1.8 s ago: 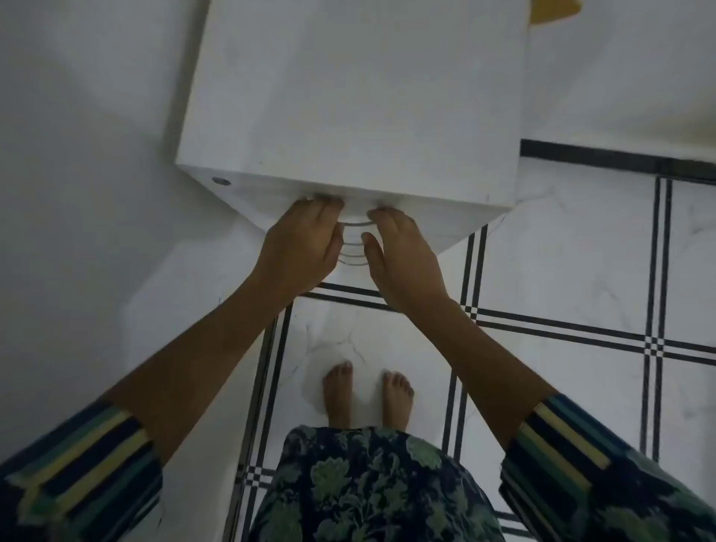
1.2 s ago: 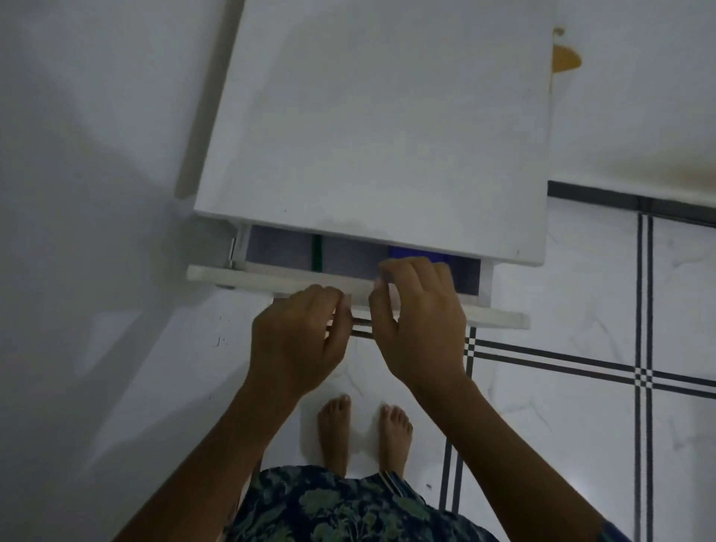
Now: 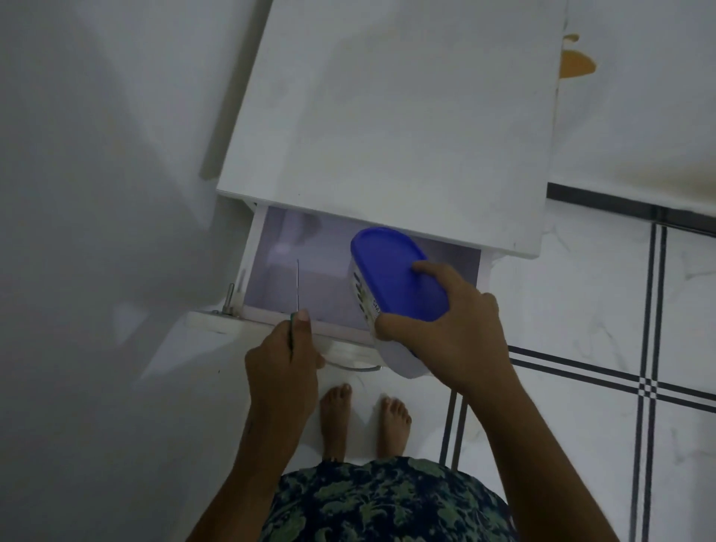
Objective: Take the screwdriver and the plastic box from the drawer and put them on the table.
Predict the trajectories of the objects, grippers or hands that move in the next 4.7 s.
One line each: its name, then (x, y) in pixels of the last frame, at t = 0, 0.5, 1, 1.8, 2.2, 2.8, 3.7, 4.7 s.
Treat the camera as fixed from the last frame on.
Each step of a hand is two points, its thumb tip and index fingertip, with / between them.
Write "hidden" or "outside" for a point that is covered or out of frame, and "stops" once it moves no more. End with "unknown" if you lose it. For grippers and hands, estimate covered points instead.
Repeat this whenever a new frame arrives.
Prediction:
green-handled screwdriver: (298, 311) (331, 252) (362, 219) hidden hidden hidden outside outside
plastic box with blue lid: (397, 293) (444, 222) (473, 216) hidden hidden hidden outside outside
left hand: (298, 313)/(316, 346) (338, 259)/(355, 280) (367, 221)/(385, 243) unknown
right hand: (368, 324)/(407, 259) (401, 278)/(495, 205) (431, 267)/(522, 212) unknown

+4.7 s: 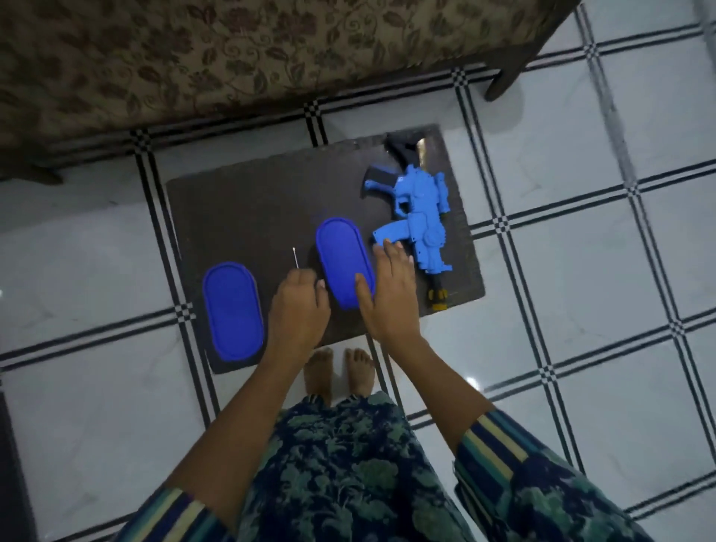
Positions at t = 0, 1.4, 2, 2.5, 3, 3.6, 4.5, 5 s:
green-handled screwdriver: (298, 267) (301, 281) stops
left hand: (319, 281)/(314, 281) (696, 111)/(659, 132) outside outside outside (429, 120)/(436, 125) (362, 211)/(365, 223) (354, 170)/(360, 184)
right hand: (360, 272)/(378, 247) outside outside outside outside (360, 90)/(349, 141) (347, 216)/(346, 236) (321, 187)/(317, 194)

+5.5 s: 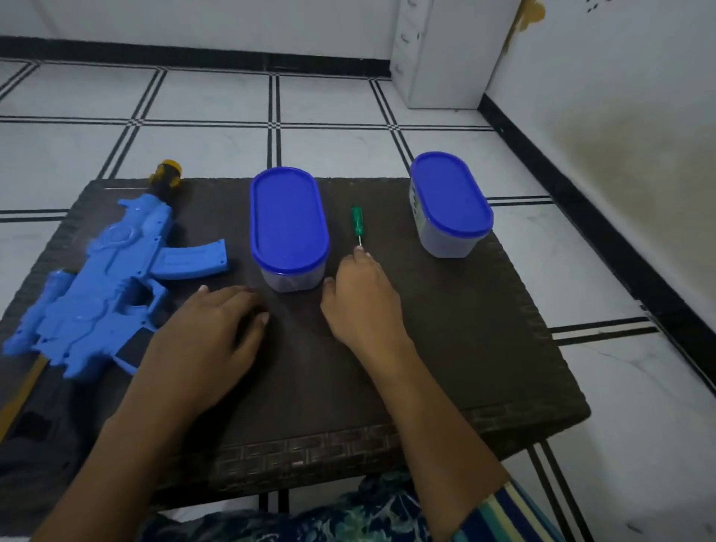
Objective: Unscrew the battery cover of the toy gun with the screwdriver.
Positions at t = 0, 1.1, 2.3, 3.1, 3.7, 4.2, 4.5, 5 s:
green-handled screwdriver: (359, 234) (309, 333) (234, 286) (226, 289) (209, 281) (198, 292) (183, 297) (176, 305)
left hand: (266, 313)/(265, 312) (206, 384)/(197, 320) (190, 381)/(177, 316) (187, 381)/(174, 321) (177, 370)/(180, 314) (186, 367)/(184, 312) stops
right hand: (330, 282)/(344, 261) (252, 372)/(238, 356) (185, 266)/(190, 292) (160, 272)/(187, 291) (139, 284)/(152, 264) (143, 284)/(142, 228) (137, 283)/(129, 236) (130, 287)/(120, 257)

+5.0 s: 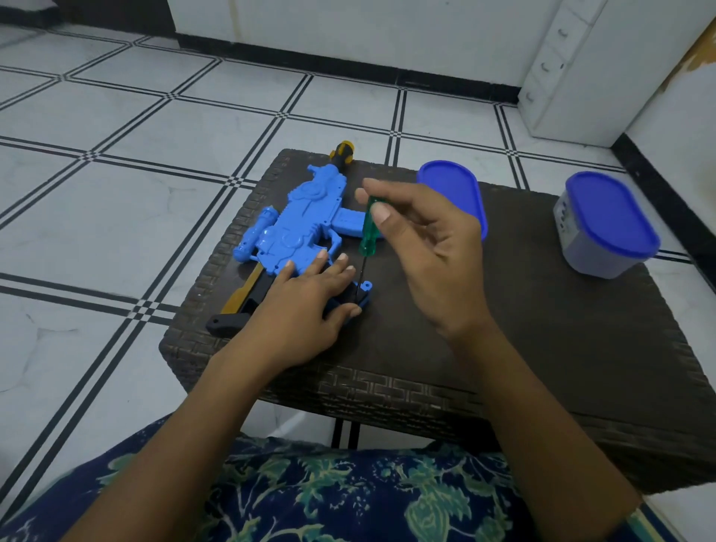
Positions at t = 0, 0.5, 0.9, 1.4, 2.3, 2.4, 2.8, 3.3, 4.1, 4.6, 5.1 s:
green-handled screwdriver: (368, 246) (375, 244) (373, 244) (373, 250) (372, 245) (373, 246) (369, 245) (370, 244) (382, 244) (379, 245) (375, 247)
right hand: (374, 214)/(372, 190) (367, 211)/(381, 190) (368, 210)/(376, 186) (371, 207)/(381, 182) (375, 209)/(382, 179) (384, 211)/(378, 186) (378, 213)/(374, 186) (374, 211)/(374, 186) (383, 205)/(394, 179) (379, 206)/(389, 180) (373, 213)/(384, 181)

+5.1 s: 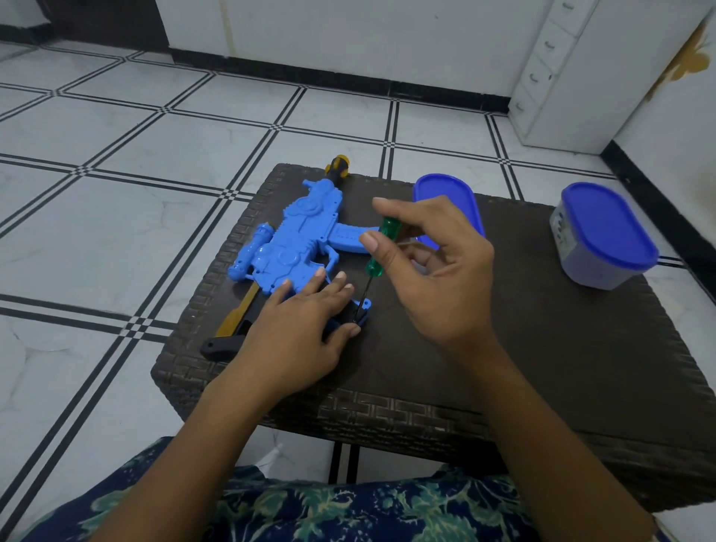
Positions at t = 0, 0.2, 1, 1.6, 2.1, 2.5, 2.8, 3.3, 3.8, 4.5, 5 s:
green-handled screwdriver: (375, 267) (376, 266) (371, 263) (372, 270) (379, 267) (376, 270) (371, 269) (376, 272) (382, 267) (408, 269) (396, 306)
left hand: (357, 321)/(358, 273) (358, 319)/(358, 271) (357, 320)/(358, 273) (358, 319)/(358, 271) (357, 318)/(355, 272) (358, 318)/(355, 271) (358, 317)/(360, 269) (358, 317)/(358, 269) (359, 317)/(358, 270) (357, 316)/(358, 271) (358, 344)/(351, 277)
right hand: (373, 232)/(383, 200) (372, 233)/(380, 202) (373, 233)/(377, 199) (359, 239)/(370, 209) (366, 234)/(381, 212) (360, 239)/(374, 211) (356, 240)/(368, 211) (359, 239)/(373, 209) (381, 231)/(387, 203) (389, 257)/(381, 233) (375, 301)/(364, 260)

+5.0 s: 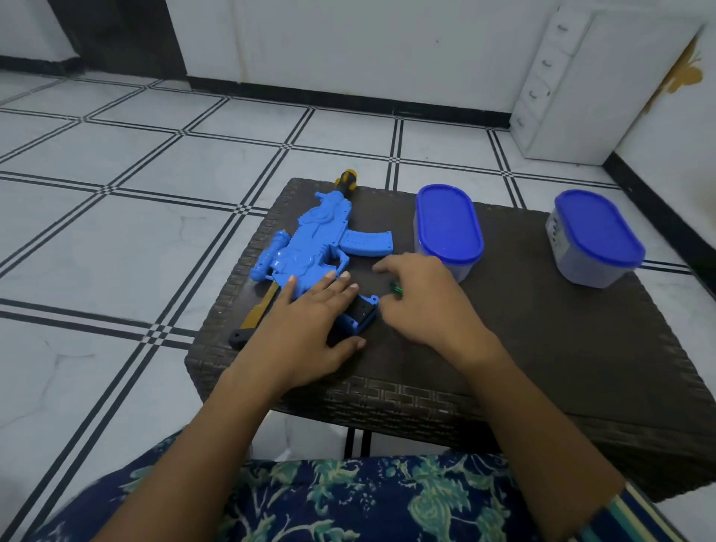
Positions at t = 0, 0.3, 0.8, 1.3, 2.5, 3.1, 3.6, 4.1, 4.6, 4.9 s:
green-handled screwdriver: (398, 291) (462, 331) (462, 331) (462, 331) (462, 331) (462, 331) (462, 331) (462, 331) (462, 331) hidden
blue toy gun: (311, 246) (311, 247) (345, 234) (366, 219) (358, 250) (344, 211) (343, 242) (335, 245) stops
left hand: (367, 335)/(360, 276) (352, 342)/(352, 279) (358, 326)/(354, 250) (368, 299)/(368, 250) (294, 295)/(328, 282) (354, 280)/(357, 243) (341, 328)/(358, 278) (332, 353)/(348, 276) (288, 305)/(306, 286) (251, 310)/(254, 300)
right hand: (382, 297)/(371, 261) (344, 337)/(360, 290) (369, 280)/(383, 232) (360, 243)/(391, 176) (356, 260)/(382, 232) (382, 227)/(359, 236) (398, 245)/(390, 250) (365, 312)/(371, 262) (354, 310)/(366, 267) (357, 299)/(370, 268)

